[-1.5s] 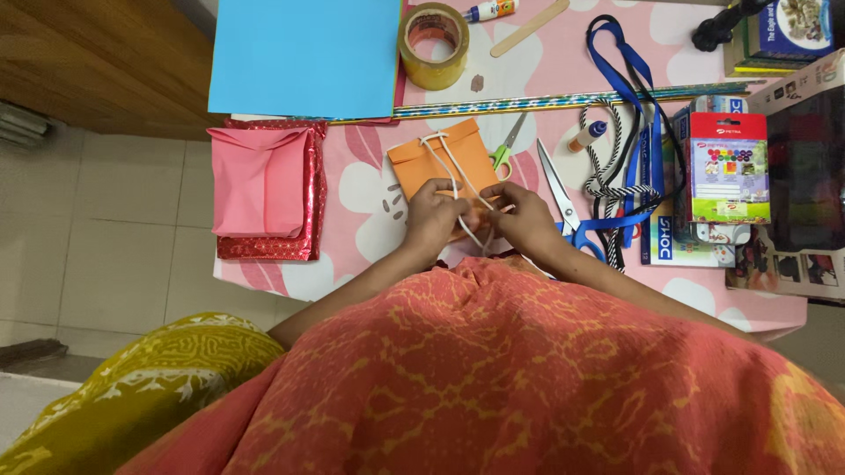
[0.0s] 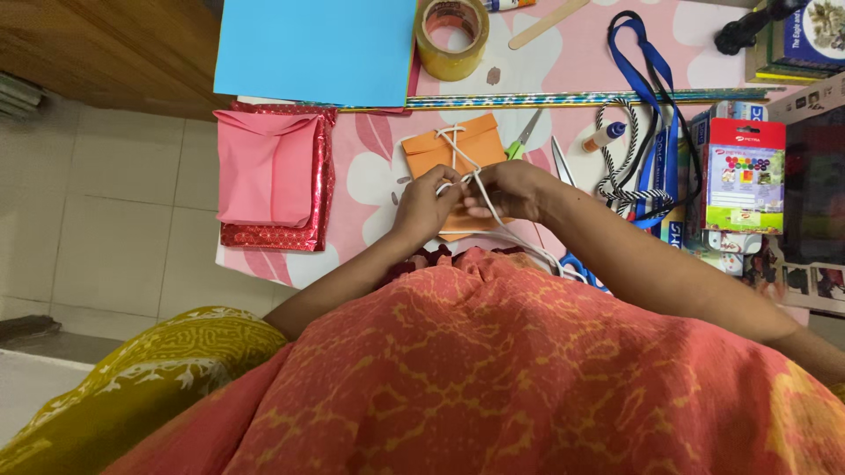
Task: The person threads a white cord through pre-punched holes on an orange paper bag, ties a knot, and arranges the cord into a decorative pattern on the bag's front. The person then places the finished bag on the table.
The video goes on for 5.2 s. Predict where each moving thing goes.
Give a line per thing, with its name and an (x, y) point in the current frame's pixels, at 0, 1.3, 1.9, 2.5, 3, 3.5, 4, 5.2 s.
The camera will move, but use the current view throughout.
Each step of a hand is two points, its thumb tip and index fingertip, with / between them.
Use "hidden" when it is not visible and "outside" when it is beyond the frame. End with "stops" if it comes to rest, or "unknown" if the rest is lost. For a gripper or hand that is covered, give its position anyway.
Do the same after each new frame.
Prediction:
orange paper bag: (459, 175) (459, 175) (459, 175) (459, 175) (459, 175) (459, 175) (459, 175) (478, 178)
white cord: (475, 178) (481, 184) (474, 172) (455, 147) (461, 144) (462, 133) (496, 126) (479, 143)
left hand: (462, 184)/(458, 182) (458, 201)/(437, 209) (483, 186)/(479, 190) (448, 151)/(441, 152) (374, 175)/(373, 164) (442, 165)/(425, 151) (486, 135)/(482, 123) (457, 148)/(451, 138)
right hand: (476, 177)/(467, 185) (530, 189)/(514, 186) (490, 185)/(478, 159) (516, 132)/(512, 139) (538, 117)/(533, 122) (537, 118)/(531, 122) (546, 120)/(540, 116) (503, 140)/(500, 147)

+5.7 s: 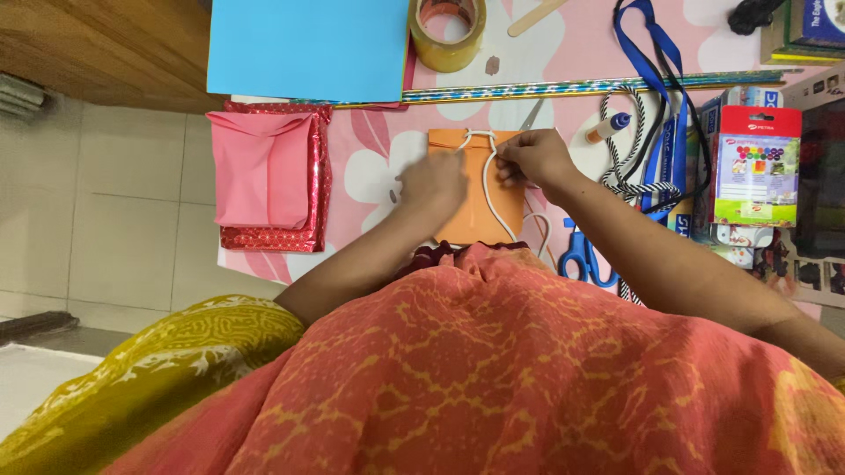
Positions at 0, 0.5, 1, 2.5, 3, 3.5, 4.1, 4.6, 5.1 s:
orange paper bag: (477, 187) (478, 185) (479, 199) (503, 160) (503, 167) (502, 168) (494, 167) stops
white cord: (486, 165) (489, 161) (493, 174) (503, 155) (500, 163) (506, 163) (503, 163) (491, 167) (516, 182)
left hand: (463, 173)/(456, 166) (454, 153)/(446, 142) (469, 164)/(462, 162) (490, 161)/(484, 156) (471, 185)/(482, 154) (492, 188)/(496, 176) (451, 178)/(445, 189) (474, 140)/(471, 138) (510, 168)/(523, 153)
right hand: (500, 147)/(501, 157) (505, 140)/(503, 153) (509, 158)/(506, 166) (529, 156)/(519, 151) (524, 161)/(514, 161) (510, 156)/(507, 164) (517, 150)/(516, 158) (506, 144)/(500, 153) (514, 116)/(506, 159)

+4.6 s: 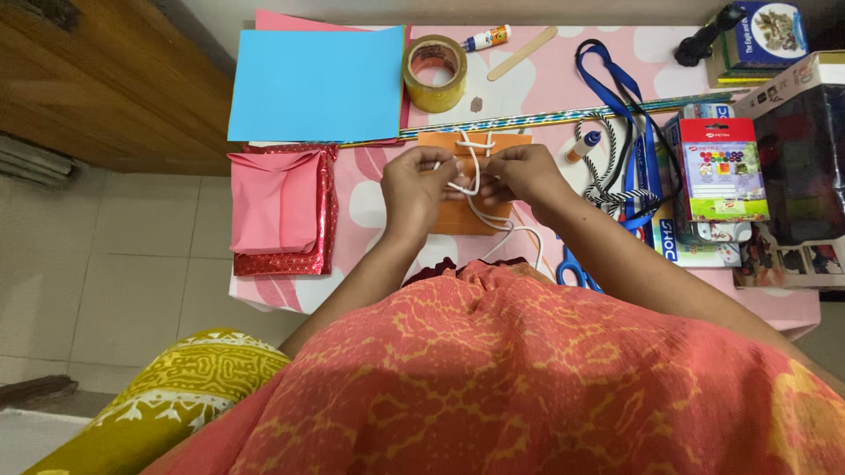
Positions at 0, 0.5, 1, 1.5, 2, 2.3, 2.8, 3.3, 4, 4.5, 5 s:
orange paper bag: (471, 182) (471, 182) (471, 182) (471, 182) (471, 182) (471, 182) (476, 182) (491, 184) (502, 188) stops
white cord: (475, 185) (499, 197) (497, 190) (487, 190) (484, 189) (474, 182) (477, 174) (493, 172) (503, 170) (503, 155) (505, 162)
left hand: (457, 160)/(454, 159) (491, 183)/(502, 169) (496, 186)/(503, 186) (459, 166)/(468, 181) (476, 162)/(483, 172) (465, 151)/(466, 157) (479, 138)/(485, 144) (496, 152)/(504, 151) (514, 161)/(517, 161) (510, 148)/(499, 143) (502, 153)/(499, 142)
right hand: (488, 163)/(483, 172) (493, 137)/(489, 177) (496, 152)/(487, 160) (491, 161)/(485, 155) (489, 169)/(485, 163) (497, 168)/(500, 165) (511, 174)/(500, 159) (511, 152)/(499, 139) (517, 137)/(510, 140) (516, 132)/(515, 137) (510, 139)/(502, 135)

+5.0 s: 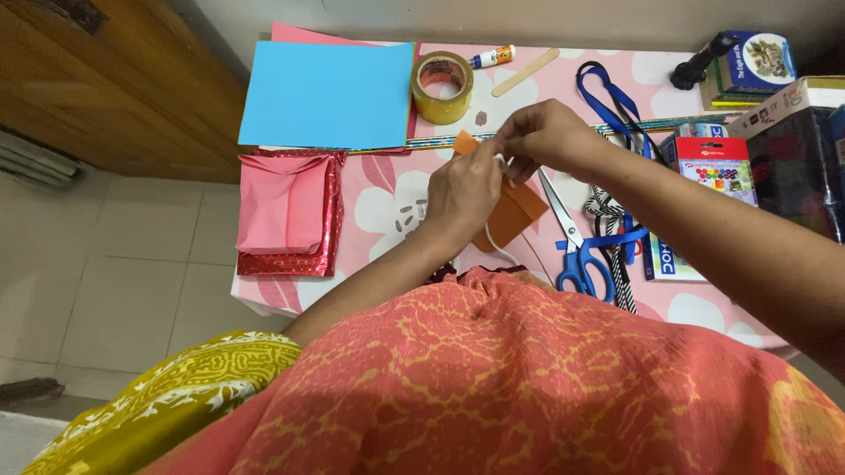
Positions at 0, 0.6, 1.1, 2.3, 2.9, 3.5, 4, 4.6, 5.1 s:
orange paper bag: (492, 193) (484, 177) (488, 179) (485, 174) (488, 172) (490, 168) (488, 166) (487, 167) (476, 180)
white cord: (499, 169) (481, 164) (485, 165) (485, 161) (489, 156) (499, 148) (499, 147) (496, 151) (485, 171)
left hand: (496, 160)/(493, 149) (486, 163)/(483, 167) (496, 170)/(493, 170) (482, 155)/(487, 158) (480, 146)/(489, 152) (489, 168)/(487, 170) (488, 182)/(486, 187) (468, 172)/(446, 171) (470, 146)/(469, 128)
right hand: (503, 146)/(496, 143) (508, 160)/(500, 152) (505, 160)/(497, 152) (505, 155)/(506, 132) (515, 123)/(506, 108) (537, 66)/(530, 59) (538, 57)/(534, 51) (516, 91)/(504, 94) (492, 135)/(476, 113)

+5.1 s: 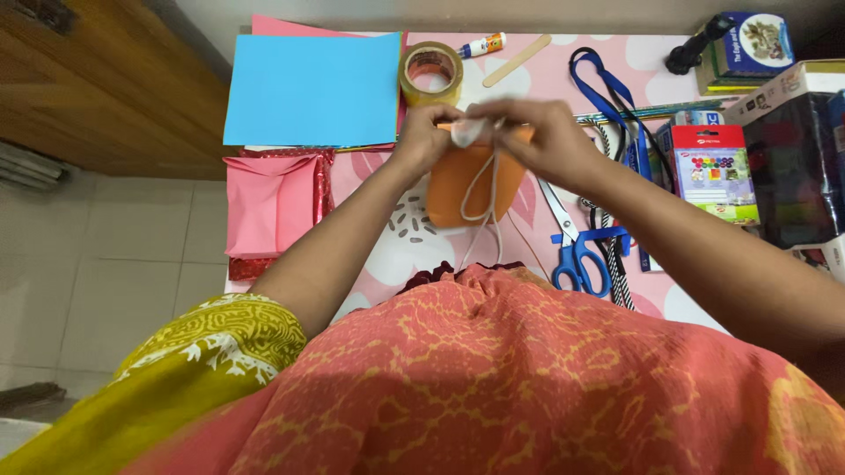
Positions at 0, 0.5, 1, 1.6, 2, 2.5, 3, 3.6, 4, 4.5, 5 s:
orange paper bag: (477, 174) (487, 149) (506, 121) (525, 89) (524, 98) (526, 103) (509, 83) (527, 73) (533, 76) (530, 64) (543, 66)
white cord: (486, 165) (488, 140) (499, 94) (511, 66) (507, 77) (519, 69) (537, 58) (544, 50) (542, 55) (543, 45) (558, 48)
left hand: (471, 140)/(470, 121) (460, 116)/(466, 108) (470, 59)/(477, 49) outside/(446, 5) (513, 27)/(493, 22) (536, 56)/(521, 45) (571, 134)/(563, 109) (501, 120)/(476, 104) (461, 113)/(449, 114) (503, 170)/(490, 150) (512, 175)/(508, 167)
right hand: (494, 128)/(478, 104) (542, 109)/(545, 83) (552, 60)/(555, 53) (568, 28)/(570, 14) (556, 37)/(558, 26) (559, 38)/(562, 31) (578, 24)/(578, 24) (592, 18)/(586, 17) (597, 18)/(592, 16) (601, 10)/(596, 11) (610, 11)/(606, 9)

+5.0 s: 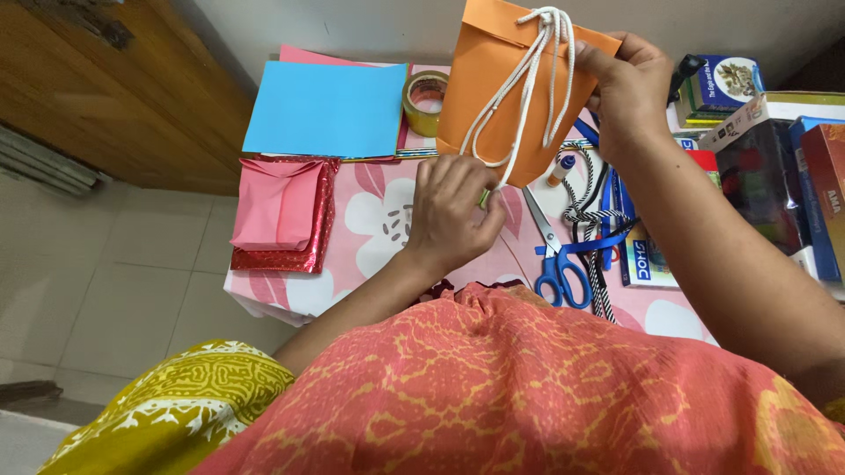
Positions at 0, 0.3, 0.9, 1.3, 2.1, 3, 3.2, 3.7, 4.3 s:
orange paper bag: (522, 94) (523, 95) (519, 101) (518, 109) (492, 151) (491, 163) (488, 167) (486, 151) (470, 126)
white cord: (531, 79) (532, 82) (536, 81) (528, 69) (501, 124) (479, 138) (480, 147) (484, 137) (508, 97)
left hand: (493, 194)/(489, 187) (485, 191)/(483, 183) (493, 168)/(489, 163) (428, 40)/(425, 16) (436, 101)/(420, 62) (469, 104)/(454, 107) (451, 91)/(440, 97) (461, 113)/(465, 128) (461, 101)/(458, 108)
right hand: (580, 46)/(577, 44) (582, 48)/(580, 48) (576, 55)/(572, 52) (574, 64)/(573, 60) (541, 89)/(532, 91) (526, 106)/(529, 93) (531, 103)/(535, 89) (536, 94)/(529, 90) (523, 87)/(528, 84)

